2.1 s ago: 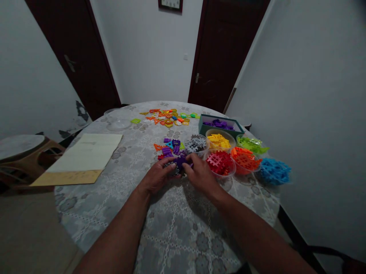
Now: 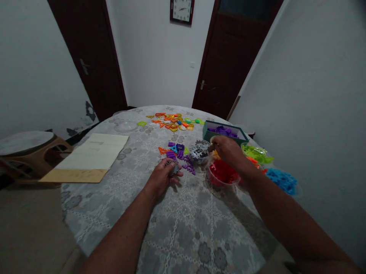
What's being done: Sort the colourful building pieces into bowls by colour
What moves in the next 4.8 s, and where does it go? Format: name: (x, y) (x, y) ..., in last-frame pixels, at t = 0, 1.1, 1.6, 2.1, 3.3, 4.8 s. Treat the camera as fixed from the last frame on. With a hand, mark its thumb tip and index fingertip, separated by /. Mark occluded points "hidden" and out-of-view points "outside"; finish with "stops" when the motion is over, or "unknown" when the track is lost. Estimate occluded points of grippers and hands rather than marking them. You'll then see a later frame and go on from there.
left hand: (177, 163)/(174, 163) (176, 164)/(175, 166) (167, 161)/(167, 161) (174, 151)/(176, 144) (191, 157)/(191, 152) (171, 150)/(171, 146)

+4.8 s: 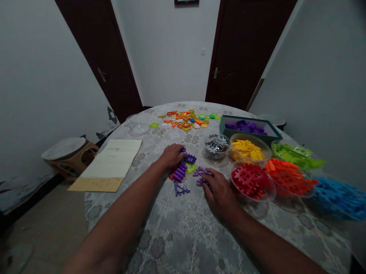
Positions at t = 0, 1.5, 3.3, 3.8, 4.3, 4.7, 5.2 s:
flat purple openwork pieces: (201, 175) (206, 183) hidden hidden hidden hidden hidden
purple lattice square piece: (190, 159) (190, 159) (190, 159) (191, 163) (192, 167) (211, 159) hidden
blue triangle piece: hidden (188, 173) (175, 159) (165, 152) (169, 154) (180, 155) (191, 162)
orange gear-shaped piece: hidden hidden (170, 163) (161, 166) (166, 169) (173, 168) (181, 173)
left hand: (185, 153)/(185, 148) (194, 176)/(190, 172) (181, 165)/(179, 156) (163, 156)/(164, 153) (170, 161)/(169, 154) (178, 161)/(177, 159) (187, 167)/(186, 164)

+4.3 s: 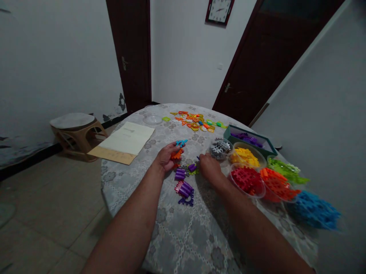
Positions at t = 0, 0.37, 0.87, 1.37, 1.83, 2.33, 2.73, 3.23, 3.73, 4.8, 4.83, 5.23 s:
purple lattice square piece: (199, 158) (217, 154) hidden hidden hidden hidden hidden hidden hidden hidden hidden hidden
blue triangle piece: (181, 143) (191, 146) (200, 153) (210, 161) (312, 172) (333, 197) hidden hidden hidden hidden hidden hidden
orange gear-shaped piece: (177, 155) (183, 155) (191, 160) (195, 168) (189, 150) (176, 146) (174, 148) (178, 152) (183, 153) (183, 153) (182, 152) (177, 151)
purple curved ribbed piece: (192, 167) (192, 167) (192, 167) (192, 167) (192, 167) (192, 167) (192, 167) (194, 166) (195, 164) (194, 170) (198, 171) (249, 133)
left hand: (182, 148)/(181, 144) (190, 149)/(187, 149) (198, 155)/(195, 155) (202, 166)/(199, 163) (194, 153)/(190, 145) (180, 148)/(178, 143) (176, 148)/(175, 142) (179, 149)/(179, 145) (184, 155)/(184, 147) (184, 153)/(185, 145) (182, 152)/(184, 145) (176, 152)/(176, 144)
right hand: (204, 163)/(201, 161) (220, 154)/(215, 151) (223, 146)/(219, 141) (220, 165)/(216, 160) (324, 182)/(319, 173) (339, 198)/(328, 190) (281, 191)/(271, 183) (196, 173)/(189, 165) (194, 168)/(193, 158) (195, 177)/(194, 174) (198, 177)/(196, 174) (248, 136)/(249, 132)

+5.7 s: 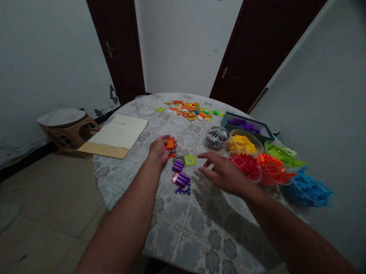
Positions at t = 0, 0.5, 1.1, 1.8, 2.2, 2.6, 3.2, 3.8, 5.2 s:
purple curved ribbed piece: (182, 180) (184, 180) (180, 166) (187, 170) (248, 121) hidden hidden hidden hidden
purple curved ribbed piece: (178, 165) (178, 165) (178, 165) (185, 172) (245, 122) hidden hidden hidden hidden
purple triangle piece: (184, 190) (184, 190) (184, 190) (184, 190) (184, 190) (184, 190) (186, 185) (192, 174) hidden
left hand: (170, 144)/(169, 135) (171, 144)/(170, 135) (171, 144)/(170, 136) (170, 144)/(169, 135) (169, 144)/(169, 136) (170, 144)/(169, 136) (171, 144)/(169, 136) (174, 144)/(172, 135) (168, 137)/(169, 135)
right hand: (202, 167)/(199, 156) (183, 188)/(180, 174) (183, 173)/(183, 168) (187, 175)/(190, 169) (244, 123)/(249, 119) (235, 137)/(233, 131) (187, 190)/(189, 181) (194, 177)/(191, 174) (193, 163)/(190, 159)

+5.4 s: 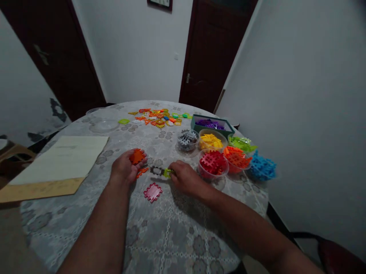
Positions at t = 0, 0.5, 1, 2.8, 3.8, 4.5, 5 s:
orange gear-shaped piece: (137, 156) (147, 164) (148, 168) hidden hidden hidden (149, 168)
lime green square piece: (168, 173) (177, 166) (174, 168) hidden hidden hidden hidden
grey square frame piece: (157, 170) (167, 157) (158, 158) (184, 137) hidden hidden hidden
red square piece: (153, 193) (153, 193) (153, 193) (153, 193) (161, 192) (164, 180) (207, 161)
orange triangle piece: (142, 172) (142, 172) (142, 172) (142, 172) (142, 172) (142, 173) (154, 154)
left hand: (136, 153)/(137, 150) (156, 153)/(154, 156) (158, 157)/(156, 162) unknown
right hand: (172, 175)/(168, 173) (178, 164)/(175, 164) (178, 171)/(172, 171) (190, 138)/(185, 138) (158, 195)/(159, 192) (164, 183)/(161, 176) (209, 160)/(204, 159)

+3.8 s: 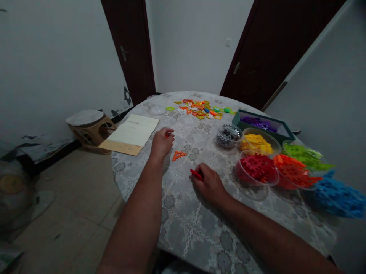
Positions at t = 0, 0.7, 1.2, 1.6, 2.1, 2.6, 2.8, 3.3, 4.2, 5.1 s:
orange gear-shaped piece: hidden hidden (190, 150) (196, 153) (200, 153) (213, 158) (227, 161) (238, 174) (229, 165) (274, 154)
red square piece: (197, 175) (200, 165) (254, 160) (252, 161) hidden hidden hidden hidden hidden hidden
orange triangle piece: (178, 155) (179, 155) (194, 140) (198, 144) (197, 144) (210, 148) (222, 151) (233, 160) (223, 161) (261, 154)
left hand: (175, 138)/(175, 133) (179, 158)/(179, 154) (198, 140)/(198, 141) (200, 143)/(203, 143) (201, 145)/(204, 144) (216, 147)/(220, 148) (230, 149)/(233, 150) (250, 161)/(245, 167) (226, 140)/(229, 142) (230, 145)/(231, 147)
right hand: (194, 176)/(195, 175) (200, 168)/(198, 161) (258, 160)/(251, 158) (263, 165)/(259, 163) (268, 163)/(261, 158) (267, 160)/(262, 159) (272, 159)/(265, 155) (248, 168)/(245, 153) (233, 169)/(229, 155) (272, 159)/(275, 158)

